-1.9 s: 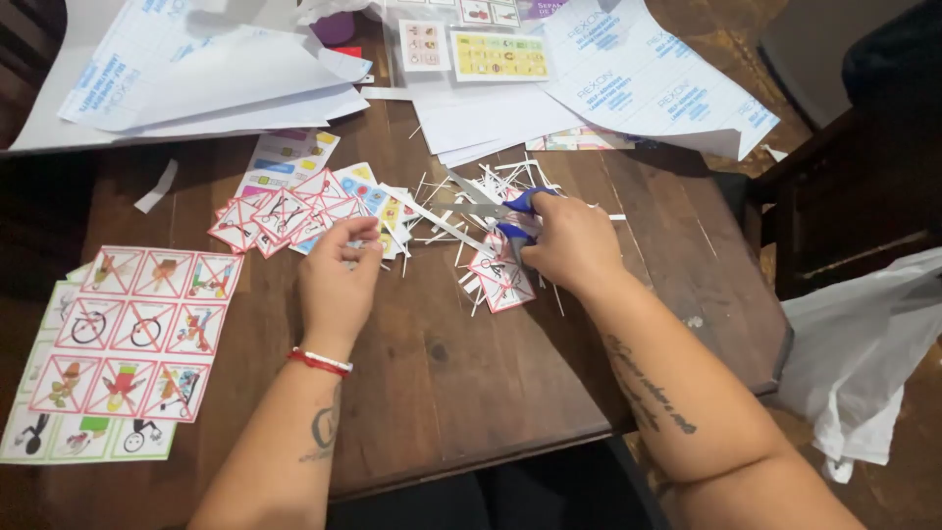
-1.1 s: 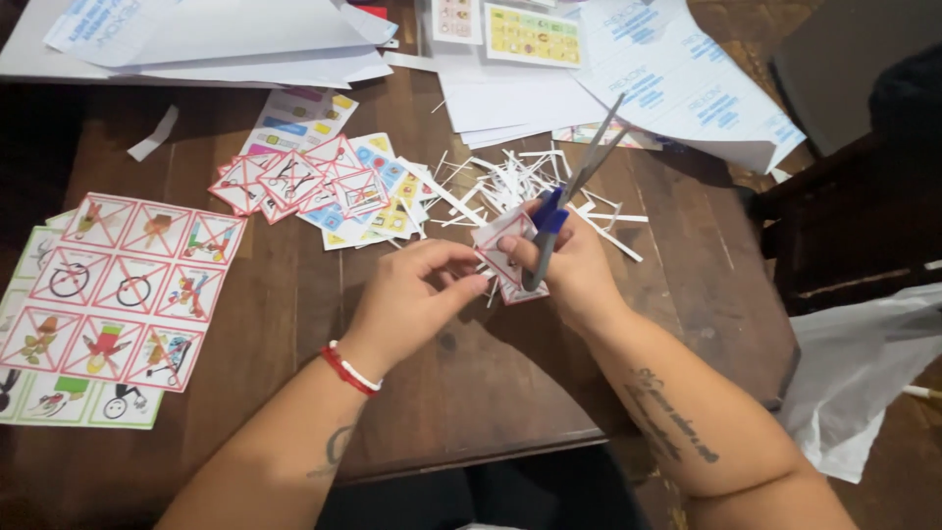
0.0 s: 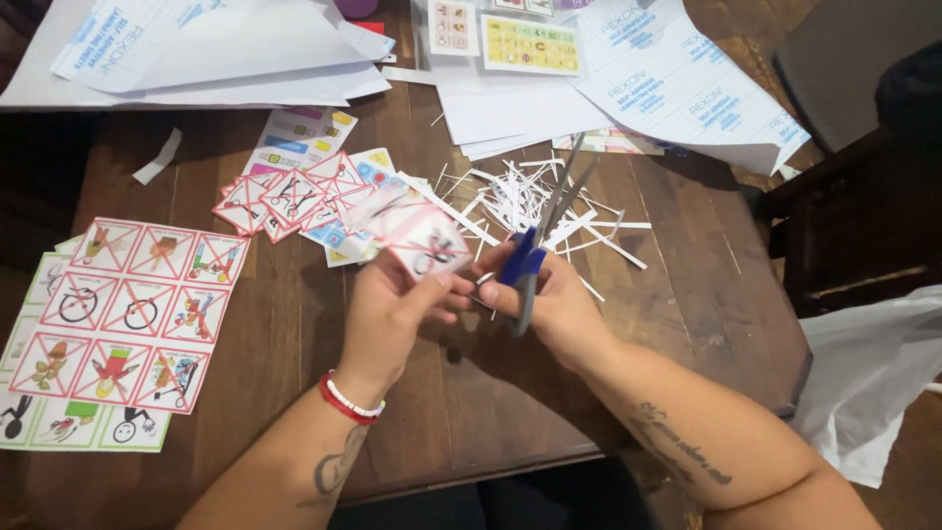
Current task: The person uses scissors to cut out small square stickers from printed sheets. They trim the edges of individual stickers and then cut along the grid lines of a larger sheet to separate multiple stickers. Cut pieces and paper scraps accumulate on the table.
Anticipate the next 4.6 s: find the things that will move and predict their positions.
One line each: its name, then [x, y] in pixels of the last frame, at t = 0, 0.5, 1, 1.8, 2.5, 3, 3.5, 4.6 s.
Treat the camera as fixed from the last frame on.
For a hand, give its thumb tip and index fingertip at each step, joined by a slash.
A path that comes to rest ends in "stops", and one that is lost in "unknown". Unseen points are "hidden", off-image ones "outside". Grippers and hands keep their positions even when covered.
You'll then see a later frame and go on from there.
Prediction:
blue and grey scissors: [536, 244] [533, 262] [514, 264] [465, 304] [468, 302] [474, 299] stops
red-bordered 'NO correr' sticker: [389, 216] [418, 277] [364, 301] [338, 308] stops
red-bordered 'NO romper' sticker: [431, 247] [474, 316] [444, 270] [406, 254] stops
left hand: [452, 274]/[440, 267] [468, 310]/[468, 302] [461, 282]/[456, 312] [420, 264]/[391, 237] [433, 262]/[399, 239] [416, 258]/[407, 246] [413, 257]/[410, 241] [424, 265]/[434, 269]
right hand: [474, 291]/[482, 259] [481, 319]/[489, 291] [488, 312]/[472, 309] [454, 363]/[454, 363] [457, 364]/[456, 366] [457, 363]/[465, 366] [455, 361]/[469, 364] [457, 355]/[483, 361]

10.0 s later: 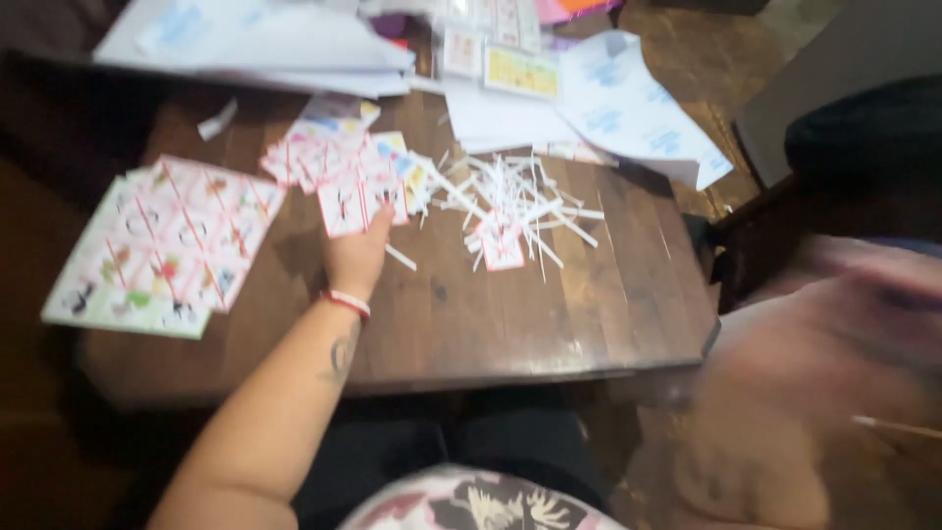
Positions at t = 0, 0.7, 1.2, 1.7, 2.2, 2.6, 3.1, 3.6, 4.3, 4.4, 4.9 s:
blue and grey scissors: hidden [518, 180] [459, 231] [448, 241] [446, 240] [446, 241] [446, 248] stops
red-bordered 'NO correr' sticker: [343, 208] [414, 189] [371, 189] [409, 214] stops
red-bordered 'NO romper' sticker: [384, 200] [468, 200] [426, 164] [465, 197] [465, 193] [466, 194] [459, 187] stops
left hand: [389, 204]/[363, 187] [457, 214]/[451, 221] [403, 192]/[410, 206] [432, 221]/[431, 238] [434, 219]/[434, 235] [437, 221]/[435, 237] [431, 216]/[427, 238] [430, 217]/[422, 238] [429, 217]/[427, 231] [430, 217]/[430, 228] [430, 219]/[425, 235]

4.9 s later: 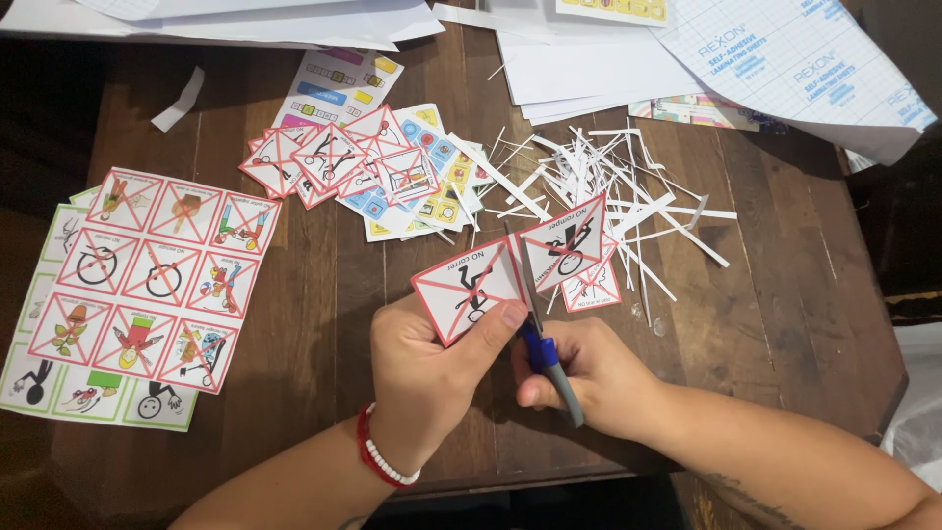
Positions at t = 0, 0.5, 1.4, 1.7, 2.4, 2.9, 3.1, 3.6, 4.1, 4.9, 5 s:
blue and grey scissors: [536, 327] [535, 324] [608, 274] [611, 267] [541, 328] stops
red-bordered 'NO correr' sticker: [468, 291] [467, 292] [505, 291] [508, 292] [462, 268] [469, 275] [468, 277] [465, 276] stops
red-bordered 'NO romper' sticker: [564, 244] [562, 242] [566, 282] stops
left hand: [513, 302]/[504, 326] [512, 302]/[508, 322] [538, 310]/[544, 323] [549, 310]/[561, 329] [488, 289]/[496, 289] [495, 293]/[496, 305] [494, 294]/[496, 305] [497, 296]/[497, 302] [494, 294]/[476, 328] [492, 293]/[496, 300] [492, 294]/[495, 303]
right hand: [518, 396]/[539, 389] [517, 391]/[539, 389] [544, 318]/[547, 322] [550, 310]/[549, 327] [556, 411]/[520, 390] [550, 407]/[522, 385] [548, 404]/[524, 389] [542, 402]/[529, 390] [538, 404]/[534, 397] [535, 398]/[549, 402] [531, 397]/[549, 401]

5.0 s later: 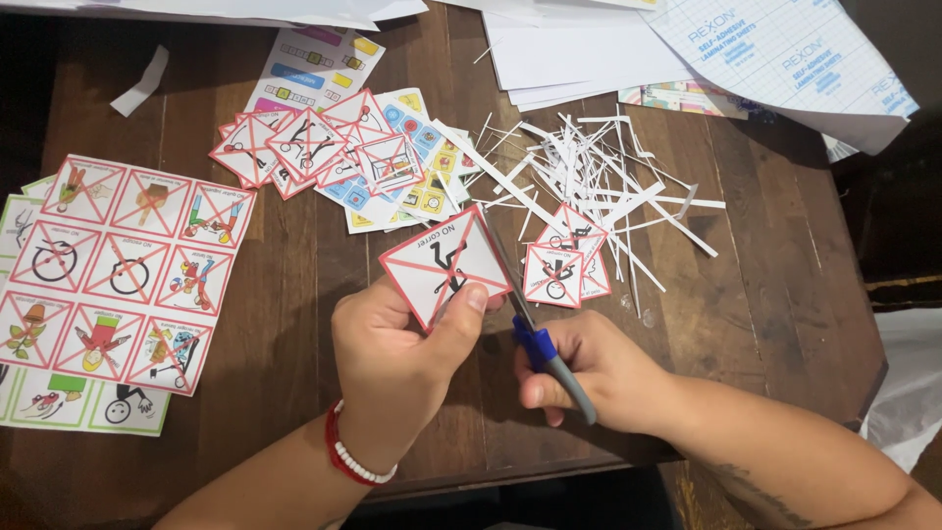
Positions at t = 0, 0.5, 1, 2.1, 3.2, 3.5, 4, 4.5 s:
blue and grey scissors: [528, 325] [529, 325] [531, 316] [537, 327] [636, 218] [743, 162] [689, 164] [672, 166]
red-bordered 'NO correr' sticker: [446, 269] [450, 269] [460, 272] [454, 289] [329, 152] [315, 152] stops
left hand: [479, 290]/[482, 299] [480, 289]/[489, 292] [490, 294]/[497, 298] [483, 308]/[489, 325] [361, 170]/[393, 196] [501, 246]/[486, 236] [563, 300]/[548, 265] [586, 313]/[570, 253]
right hand: [520, 396]/[538, 398] [516, 392]/[537, 394] [526, 387]/[542, 390] [539, 403]/[555, 403] [612, 237]/[573, 284] [718, 164]/[655, 195] [663, 169]/[610, 202] [637, 177]/[597, 213]

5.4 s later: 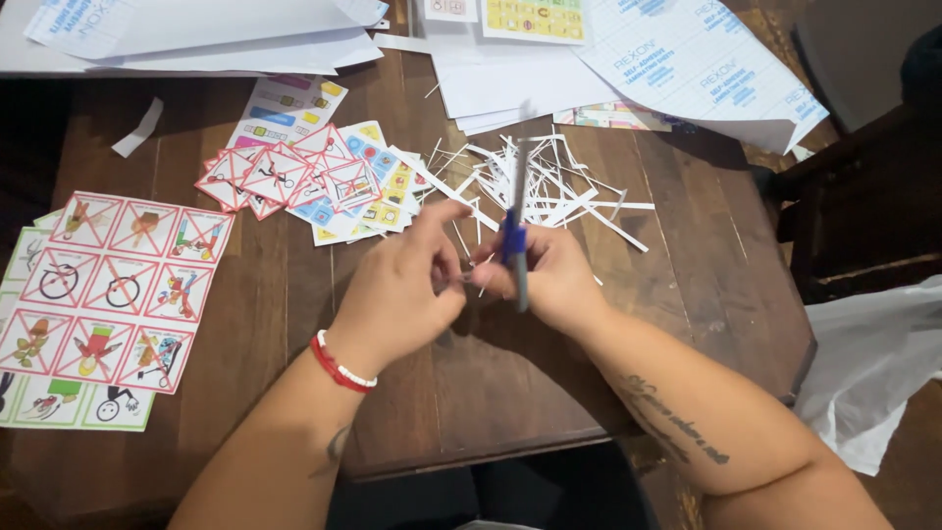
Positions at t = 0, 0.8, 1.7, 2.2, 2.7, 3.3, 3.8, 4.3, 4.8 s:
blue and grey scissors: [517, 224] [506, 244] [473, 285] [472, 282] [473, 281] [475, 279] [475, 278] [488, 263] [541, 202]
red-bordered 'NO romper' sticker: [474, 268] [419, 217] [407, 215] [409, 216] [408, 217] [411, 218] [413, 220] [424, 225] [437, 223]
left hand: [452, 284]/[463, 214] [440, 226]/[443, 254] [418, 225]/[425, 242] [416, 227]/[425, 238] [416, 226]/[425, 242] [418, 230]/[425, 245] [417, 230]/[424, 246] [426, 232]/[427, 256] [451, 239]/[441, 254]
right hand: [471, 273]/[482, 259] [490, 293]/[462, 290] [457, 347]/[462, 345] [453, 342]/[464, 347] [452, 341]/[470, 348] [452, 338]/[469, 346] [451, 339]/[468, 348] [457, 315]/[477, 339] [490, 244]/[478, 231]

